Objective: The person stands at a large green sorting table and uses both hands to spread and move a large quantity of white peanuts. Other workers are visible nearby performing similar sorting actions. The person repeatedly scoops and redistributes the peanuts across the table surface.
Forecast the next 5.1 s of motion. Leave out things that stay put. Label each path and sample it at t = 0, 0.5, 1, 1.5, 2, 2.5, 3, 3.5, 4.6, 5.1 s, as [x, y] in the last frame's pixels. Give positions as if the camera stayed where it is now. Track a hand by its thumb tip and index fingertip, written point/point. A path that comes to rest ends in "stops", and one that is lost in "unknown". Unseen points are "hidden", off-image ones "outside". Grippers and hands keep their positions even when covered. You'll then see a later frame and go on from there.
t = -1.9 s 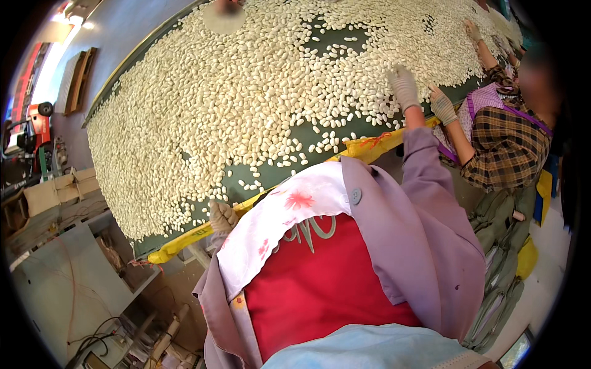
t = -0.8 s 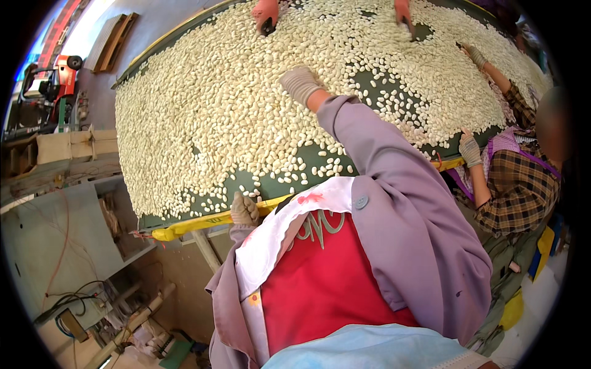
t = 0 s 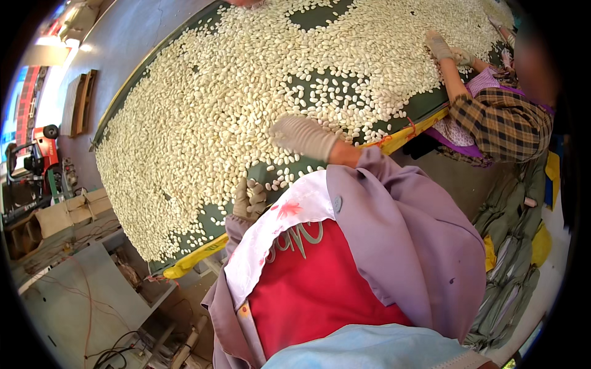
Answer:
pile of white peanuts: [259, 97] [269, 95] [283, 81] [294, 81] [299, 73] [326, 63] [328, 68] [344, 58] [358, 42] [358, 51]
left hand: [241, 178]/[250, 183] [252, 171]/[260, 178] [259, 163]/[269, 169] [270, 155]/[282, 161] [287, 149]/[298, 153] [301, 142]/[311, 144] [309, 131]/[318, 140] [318, 126]/[329, 135] [351, 112]/[362, 109] [362, 103]/[371, 116]
right hand: [274, 140]/[275, 133] [295, 145]/[288, 125] [333, 121]/[328, 117] [375, 73]/[375, 72] [371, 85]/[368, 79] [347, 101]/[340, 90] [382, 59]/[392, 46] [392, 78]/[395, 82] [382, 90]/[377, 89] [424, 48]/[423, 45]

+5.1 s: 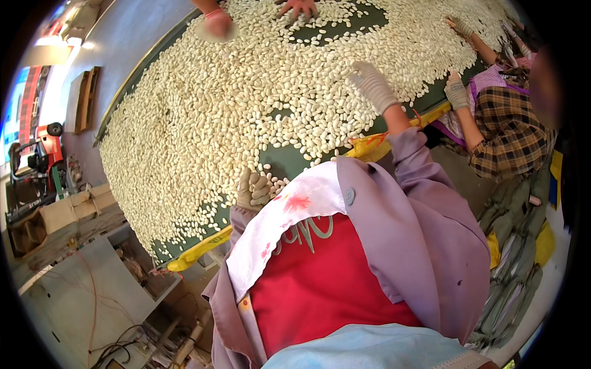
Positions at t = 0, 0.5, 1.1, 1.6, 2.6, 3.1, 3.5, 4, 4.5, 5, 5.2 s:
pile of white peanuts: [259, 97] [268, 84] [286, 80] [297, 73] [329, 56] [312, 59] [341, 43] [347, 47] [362, 41] [373, 36] [361, 40]
left hand: [245, 169]/[250, 185] [256, 160]/[261, 174] [270, 153]/[274, 169] [279, 147]/[287, 157] [306, 130]/[317, 136] [316, 123]/[327, 128] [321, 122]/[332, 128] [342, 109]/[352, 115] [347, 105]/[360, 111] [358, 99]/[369, 106] [363, 96]/[375, 102]
right hand: [350, 73]/[354, 66] [322, 68]/[330, 49] [374, 84]/[386, 81] [323, 67]/[323, 68] [365, 72]/[361, 69] [424, 34]/[435, 35] [349, 75]/[341, 60] [417, 62]/[423, 55] [400, 103]/[399, 106] [410, 53]/[405, 45] [446, 39]/[447, 36]

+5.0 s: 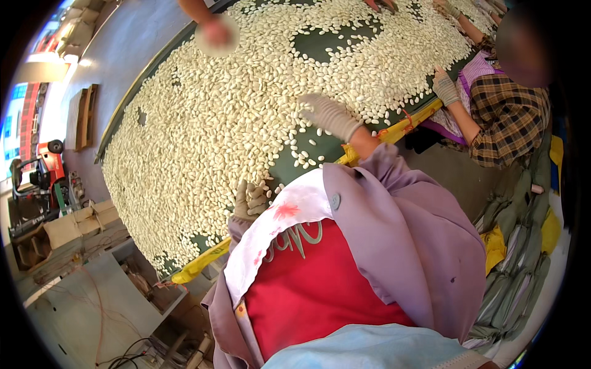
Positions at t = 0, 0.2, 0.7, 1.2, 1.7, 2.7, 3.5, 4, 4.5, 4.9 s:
pile of white peanuts: [254, 106] [258, 102] [262, 97] [270, 92] [293, 78] [293, 73] [313, 65] [328, 56] [326, 58] [338, 51]
left hand: [240, 183]/[247, 191] [245, 179]/[252, 187] [255, 172]/[263, 179] [267, 164]/[275, 172] [276, 157]/[284, 163] [299, 138]/[308, 145] [319, 125]/[329, 131] [329, 120]/[340, 124] [337, 114]/[349, 117] [346, 106]/[359, 110]
right hand: [301, 112]/[300, 100] [369, 67]/[374, 60] [324, 63]/[330, 54] [381, 86]/[393, 79] [319, 130]/[314, 121] [386, 30]/[395, 25] [421, 51]/[427, 49] [364, 50]/[363, 51] [348, 47]/[345, 45] [357, 49]/[355, 43]

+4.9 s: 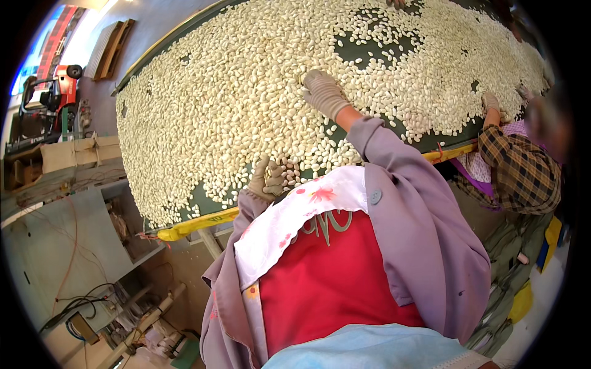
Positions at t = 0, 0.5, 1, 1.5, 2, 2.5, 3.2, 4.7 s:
pile of white peanuts: [284, 92] [298, 92] [292, 96] [300, 96] [335, 81] [342, 85] [374, 73] [371, 72]
left hand: [264, 157]/[269, 166] [279, 151]/[287, 160] [289, 149]/[296, 158] [298, 148]/[306, 156] [316, 140]/[332, 141] [316, 150]/[328, 157] [319, 165]/[318, 170] [381, 150]/[383, 166]
right hand: [307, 92]/[310, 84] [321, 95]/[324, 89] [272, 101]/[271, 96] [289, 101]/[287, 102] [338, 139]/[329, 126] [448, 89]/[459, 84] [421, 97]/[423, 95] [402, 27]/[400, 25]

